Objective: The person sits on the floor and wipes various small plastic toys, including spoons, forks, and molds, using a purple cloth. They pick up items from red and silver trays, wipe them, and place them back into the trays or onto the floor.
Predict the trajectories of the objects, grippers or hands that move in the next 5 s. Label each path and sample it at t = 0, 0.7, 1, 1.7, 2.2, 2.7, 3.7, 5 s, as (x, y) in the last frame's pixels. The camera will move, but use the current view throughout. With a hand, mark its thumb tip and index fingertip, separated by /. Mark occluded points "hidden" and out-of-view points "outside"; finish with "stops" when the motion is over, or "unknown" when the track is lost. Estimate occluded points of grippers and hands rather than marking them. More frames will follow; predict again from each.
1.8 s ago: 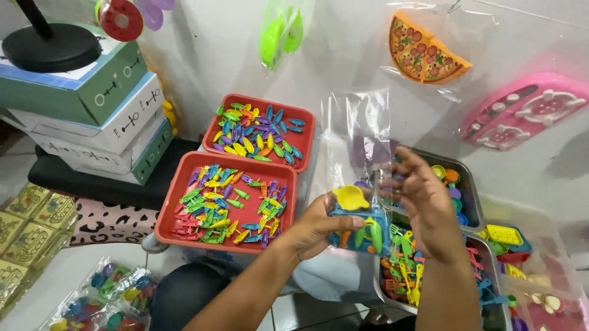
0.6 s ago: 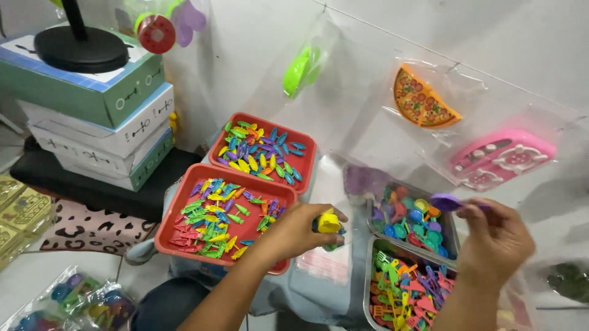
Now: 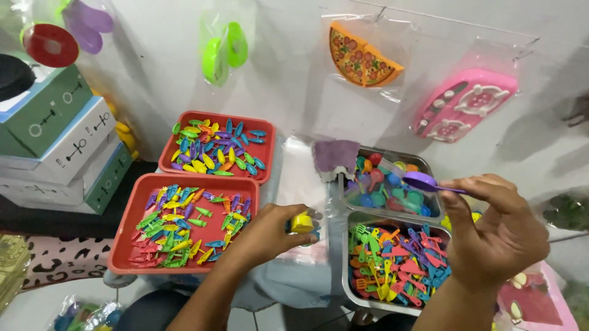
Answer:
clear plastic bag of toy kitchenware: (313, 222) (310, 219) (311, 221) (312, 220) (313, 222) (309, 225) (303, 211) (302, 200)
small purple toy pan: (422, 182) (439, 184) (411, 181) (395, 199) (353, 196) (325, 227) (319, 212) (313, 205)
left hand: (309, 242)/(306, 220) (306, 240)/(305, 217) (307, 242)/(306, 222) (306, 243)/(307, 220) (314, 244)/(313, 216) (315, 240)/(314, 218) (289, 188)/(311, 183) (286, 192)/(284, 177)
right hand: (440, 193)/(468, 188) (474, 186)/(493, 186) (435, 184)/(450, 180) (412, 195)/(426, 176) (397, 198)/(416, 167) (357, 194)/(353, 172) (338, 195)/(332, 190) (336, 198)/(341, 178)

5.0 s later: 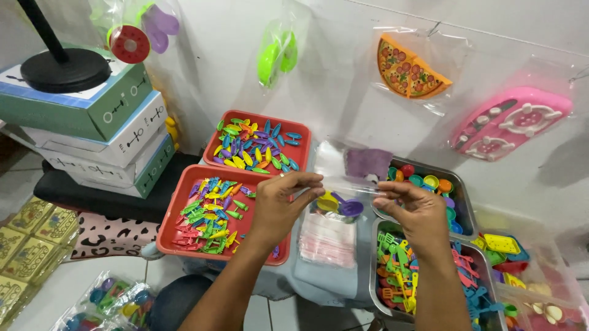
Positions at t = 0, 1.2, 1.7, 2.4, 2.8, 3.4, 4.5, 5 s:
clear plastic bag of toy kitchenware: (339, 202) (333, 180) (342, 182) (336, 204) (327, 226) (331, 198) outside outside
small purple toy pan: (350, 208) (341, 170) (353, 175) (343, 194) (333, 214) (341, 187) outside outside
left hand: (325, 193)/(325, 179) (328, 196)/(329, 175) (339, 210)/(339, 188) (310, 179)/(323, 180) (309, 192)/(304, 164) (276, 189)/(275, 152) outside outside
right hand: (371, 203)/(377, 184) (461, 184)/(394, 165) (364, 219)/(367, 185) (354, 236)/(350, 208) (354, 250)/(348, 230) (348, 230)/(343, 202) (226, 276)/(224, 264) unknown

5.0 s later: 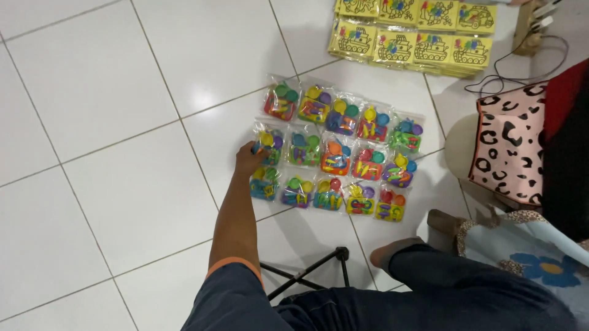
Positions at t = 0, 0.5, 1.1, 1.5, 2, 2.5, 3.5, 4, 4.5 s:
left hand: (270, 152)/(262, 150) (271, 145)/(248, 134) (564, 246)/outside outside outside outside outside outside outside

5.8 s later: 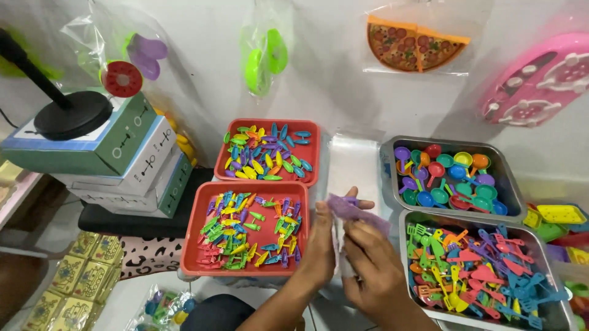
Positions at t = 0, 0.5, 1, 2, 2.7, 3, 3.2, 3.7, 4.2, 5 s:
purple toy stove: (342, 205) (349, 219) (345, 230) (327, 219) (339, 230) (344, 234) (334, 215) (315, 214) (310, 212) (321, 216)
purple cloth: (356, 219) (370, 222) (356, 233) (352, 233) (341, 225) (365, 220) (329, 247) (331, 239) (326, 239) (345, 228)
left hand: (321, 209)/(355, 199) (346, 220)/(365, 208) (342, 216)/(365, 197) (310, 194)/(340, 177) (322, 222)/(351, 198) (321, 213)/(356, 196) (288, 199)/(343, 186) (281, 201)/(326, 186) (284, 203)/(323, 191) (326, 206)/(343, 188)
right hand: (352, 265)/(344, 233) (365, 235)/(365, 212) (354, 249)/(350, 225) (365, 257)/(346, 217) (345, 257)/(337, 222) (357, 231)/(354, 209) (336, 266)/(326, 231) (339, 269)/(323, 226) (340, 279)/(326, 222) (356, 273)/(344, 211)

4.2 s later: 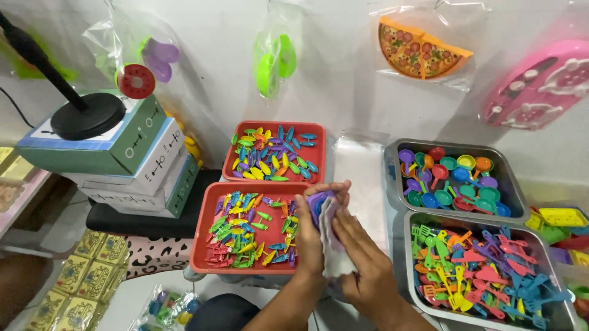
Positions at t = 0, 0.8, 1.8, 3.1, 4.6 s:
purple toy stove: (319, 209) (329, 214) (328, 212) (327, 213) (339, 223)
purple cloth: (334, 236) (353, 226) (386, 229) (380, 229) (379, 243)
left hand: (294, 200)/(332, 190) (335, 203)/(351, 188) (321, 196)/(326, 174) (354, 210)/(346, 191) (354, 230)/(366, 213)
right hand: (347, 276)/(335, 219) (362, 271)/(352, 210) (387, 217)/(386, 204) (401, 205)/(398, 209) (389, 229)/(408, 228)

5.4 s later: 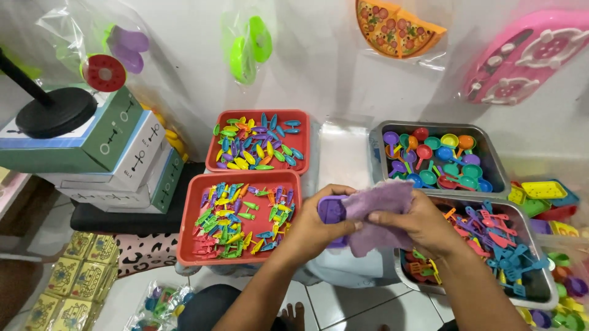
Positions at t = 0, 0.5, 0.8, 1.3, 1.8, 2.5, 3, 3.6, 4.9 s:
purple toy stove: (333, 217) (322, 202) (326, 200) (327, 209) (338, 218) (356, 209) (356, 216) (347, 208) (344, 207)
purple cloth: (377, 216) (339, 224) (338, 224) (346, 231) (391, 208) (399, 199) (370, 214) (393, 219) (363, 219)
left hand: (357, 227)/(351, 193) (294, 181)/(338, 173) (297, 181)/(340, 173) (300, 179)/(342, 175) (307, 182)/(350, 180) (360, 210)/(355, 189) (352, 218)/(358, 196) (346, 210)/(346, 192) (342, 208)/(341, 190)
right hand: (371, 215)/(377, 201) (341, 236)/(331, 210) (334, 237)/(327, 214) (342, 233)/(339, 207) (388, 199)/(385, 185) (383, 187)/(391, 174) (368, 220)/(359, 196) (380, 214)/(378, 192) (358, 223)/(353, 199)

